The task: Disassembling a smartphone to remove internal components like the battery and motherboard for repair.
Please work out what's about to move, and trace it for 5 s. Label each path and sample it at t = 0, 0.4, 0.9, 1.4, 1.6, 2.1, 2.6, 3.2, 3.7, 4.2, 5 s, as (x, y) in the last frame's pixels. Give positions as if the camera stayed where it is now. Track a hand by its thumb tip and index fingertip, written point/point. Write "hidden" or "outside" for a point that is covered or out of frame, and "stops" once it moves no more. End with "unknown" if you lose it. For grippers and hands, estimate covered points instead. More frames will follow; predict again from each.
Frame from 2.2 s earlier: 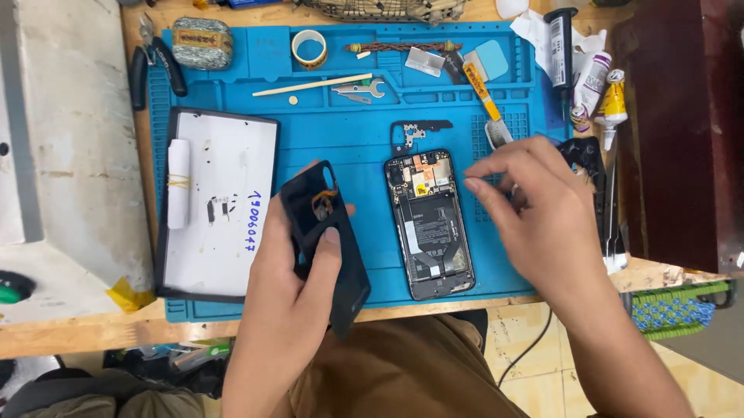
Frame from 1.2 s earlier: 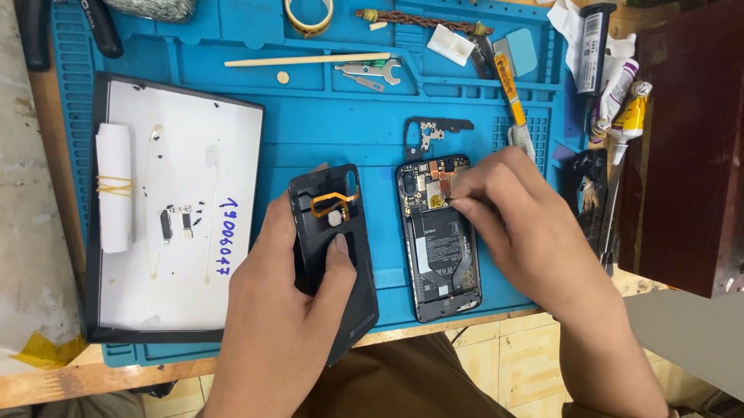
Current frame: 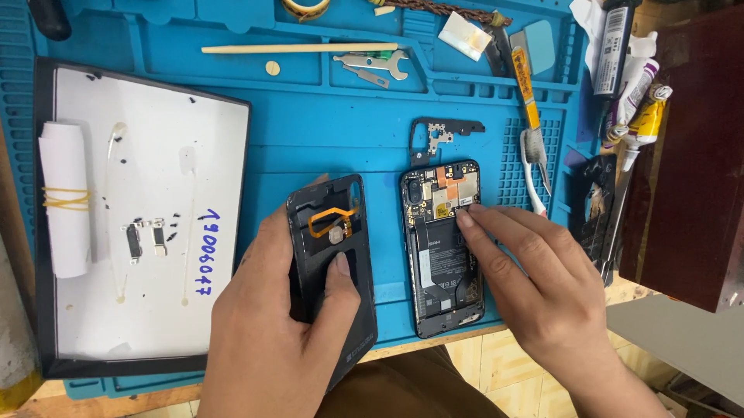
black phone back cover: (332, 276) (332, 277) (368, 299) (501, 319) (556, 296) (567, 307) (540, 269) (420, 282) (408, 288) (412, 265) (420, 229)
opened smartphone body: (443, 248) (443, 248) (443, 248) (443, 248) (443, 248) (446, 261) (426, 263) (405, 286) (402, 284) stops
left hand: (340, 265)/(316, 201) (340, 266)/(317, 199) (404, 315)/(366, 171) (565, 393)/(475, 200) (490, 357)/(419, 198) (433, 262)/(449, 172) (375, 284)/(401, 207) (312, 361)/(313, 297) (297, 319)/(322, 278) (303, 304)/(304, 284) (305, 309)/(307, 287)
right hand: (481, 244)/(464, 218) (480, 245)/(463, 220) (537, 308)/(517, 263) (521, 315)/(512, 235) (609, 251)/(592, 157) (557, 284)/(537, 172) (519, 274)/(498, 194) (411, 322)/(373, 240) (392, 321)/(364, 240) (424, 301)/(387, 229) (380, 257)/(357, 229)

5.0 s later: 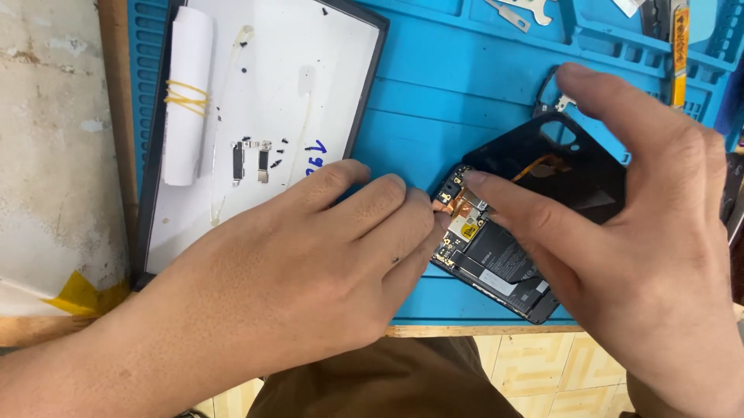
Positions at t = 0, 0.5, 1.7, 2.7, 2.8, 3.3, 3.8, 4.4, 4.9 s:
black phone back cover: (564, 174) (529, 174) hidden hidden hidden hidden hidden (539, 171) (580, 178)
left hand: (412, 249)/(416, 225) (416, 231)/(420, 207) (414, 231)/(410, 209) (400, 242)/(405, 220) (400, 246)/(405, 223) (398, 241)/(408, 218) (396, 255)/(408, 229) (414, 229)/(410, 221) (410, 239)/(426, 211)
right hand: (498, 206)/(481, 169) (472, 193)/(505, 104) (486, 167)/(484, 186) (484, 172)/(471, 202) (481, 173)/(472, 202) (482, 176)/(476, 199) (478, 180)/(476, 199) (559, 229)/(584, 159) (576, 220)/(637, 125)

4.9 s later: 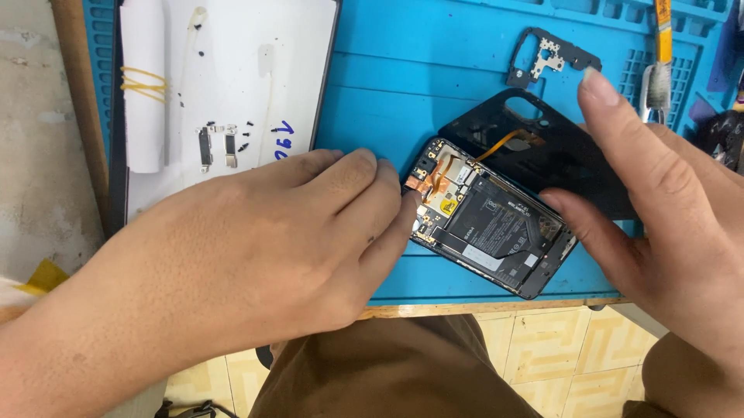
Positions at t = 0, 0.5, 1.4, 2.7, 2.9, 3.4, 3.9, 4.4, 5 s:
black phone back cover: (549, 151) (558, 151) (560, 147) (593, 173) (590, 169) (614, 172) (624, 170) (642, 204) (640, 256)
left hand: (371, 223)/(386, 194) (366, 208)/(406, 188) (365, 220)/(423, 190) (490, 122)/(507, 96) (488, 117)/(497, 100) (482, 105)/(489, 100) (480, 103)/(500, 101) (488, 129)/(507, 134) (481, 187)/(498, 183)
right hand: (551, 196)/(599, 90) (568, 188)/(609, 88) (596, 176)/(623, 98) (621, 201)/(636, 144) (640, 190)/(680, 142) (488, 234)/(480, 201) (484, 232)/(478, 196) (515, 243)/(492, 199) (677, 85)/outside

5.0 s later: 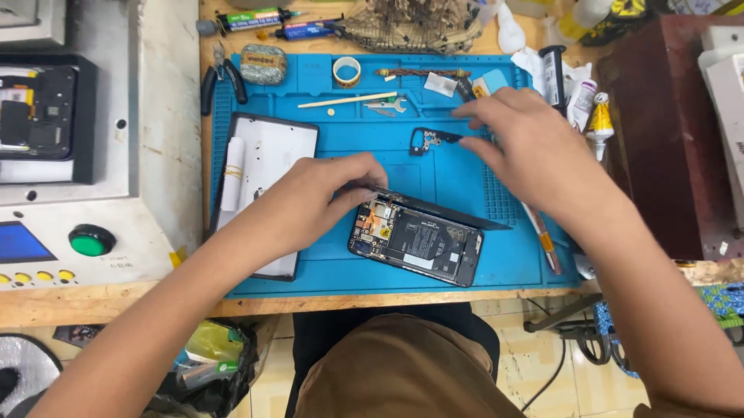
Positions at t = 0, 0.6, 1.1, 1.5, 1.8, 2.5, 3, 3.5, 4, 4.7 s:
black motherboard cover bracket: (430, 139) (430, 139) (430, 139) (430, 139) (430, 139) (430, 139) (425, 142) (464, 90) (367, 345) (358, 226)
white bottle with metal cap and yellow tape: (529, 6) (529, 6) outside (519, 64) (484, 162) (479, 190) stops
left hand: (373, 194)/(382, 192) (371, 197)/(386, 190) (372, 195)/(384, 189) (371, 193)/(384, 185) (369, 191)/(380, 191) (367, 193)/(384, 183) (277, 261)/(291, 225) (275, 331)/(278, 317) (345, 370)/(365, 341) (346, 248)/(356, 241)
right hand: (467, 146)/(458, 113) (527, 77)/(521, 63) outside unknown

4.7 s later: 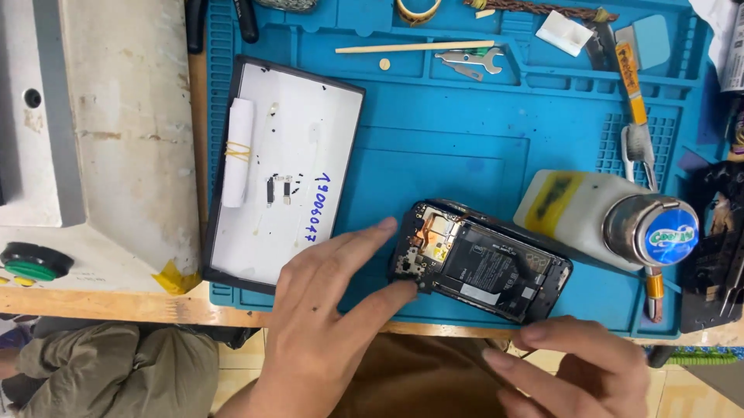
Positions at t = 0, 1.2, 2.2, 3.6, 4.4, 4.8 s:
black motherboard cover bracket: (412, 260) (411, 248) (402, 254) (399, 240) (404, 233) (406, 238)
left hand: (394, 297)/(408, 286) (393, 268)/(410, 277) (367, 255)/(383, 242) (365, 270)/(388, 231) (381, 266)/(403, 242) (376, 275)/(401, 252)
right hand: (499, 372)/(498, 348) (428, 294)/(427, 274) (413, 281)/(403, 269) (416, 274)/(394, 260) (419, 286)/(410, 264) (417, 278)/(412, 264)

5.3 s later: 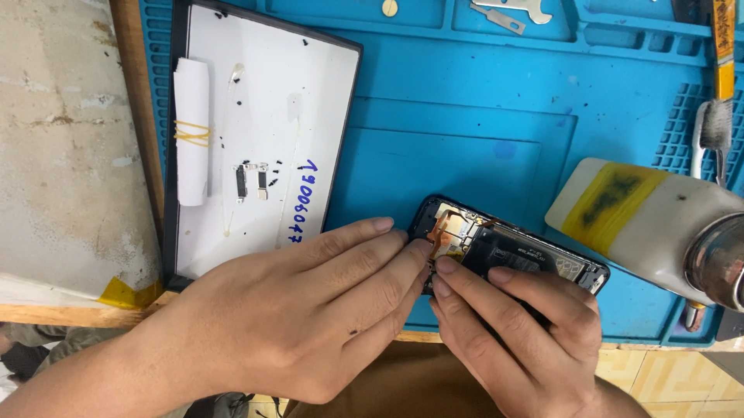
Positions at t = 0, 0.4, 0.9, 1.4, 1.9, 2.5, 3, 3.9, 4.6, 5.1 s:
black motherboard cover bracket: (429, 253) (429, 254) (425, 249) (430, 254) (424, 266) (419, 268) (418, 265) (418, 269) (427, 257) (429, 254)
left hand: (395, 316)/(424, 276) (403, 304)/(424, 264) (403, 283)/(420, 262) (420, 293)/(422, 266) (411, 317)/(415, 285) (359, 317)/(397, 271) (368, 366)/(392, 284) (393, 377)/(409, 312) (414, 351)/(419, 304) (407, 349)/(418, 303)
right hand: (438, 297)/(436, 283) (439, 298)/(434, 282) (437, 296)/(434, 280) (434, 303)/(437, 288) (447, 321)/(434, 291) (445, 319)/(429, 294) (446, 305)/(425, 297) (463, 328)/(442, 296) (477, 332)/(447, 297) (462, 330)/(447, 313)

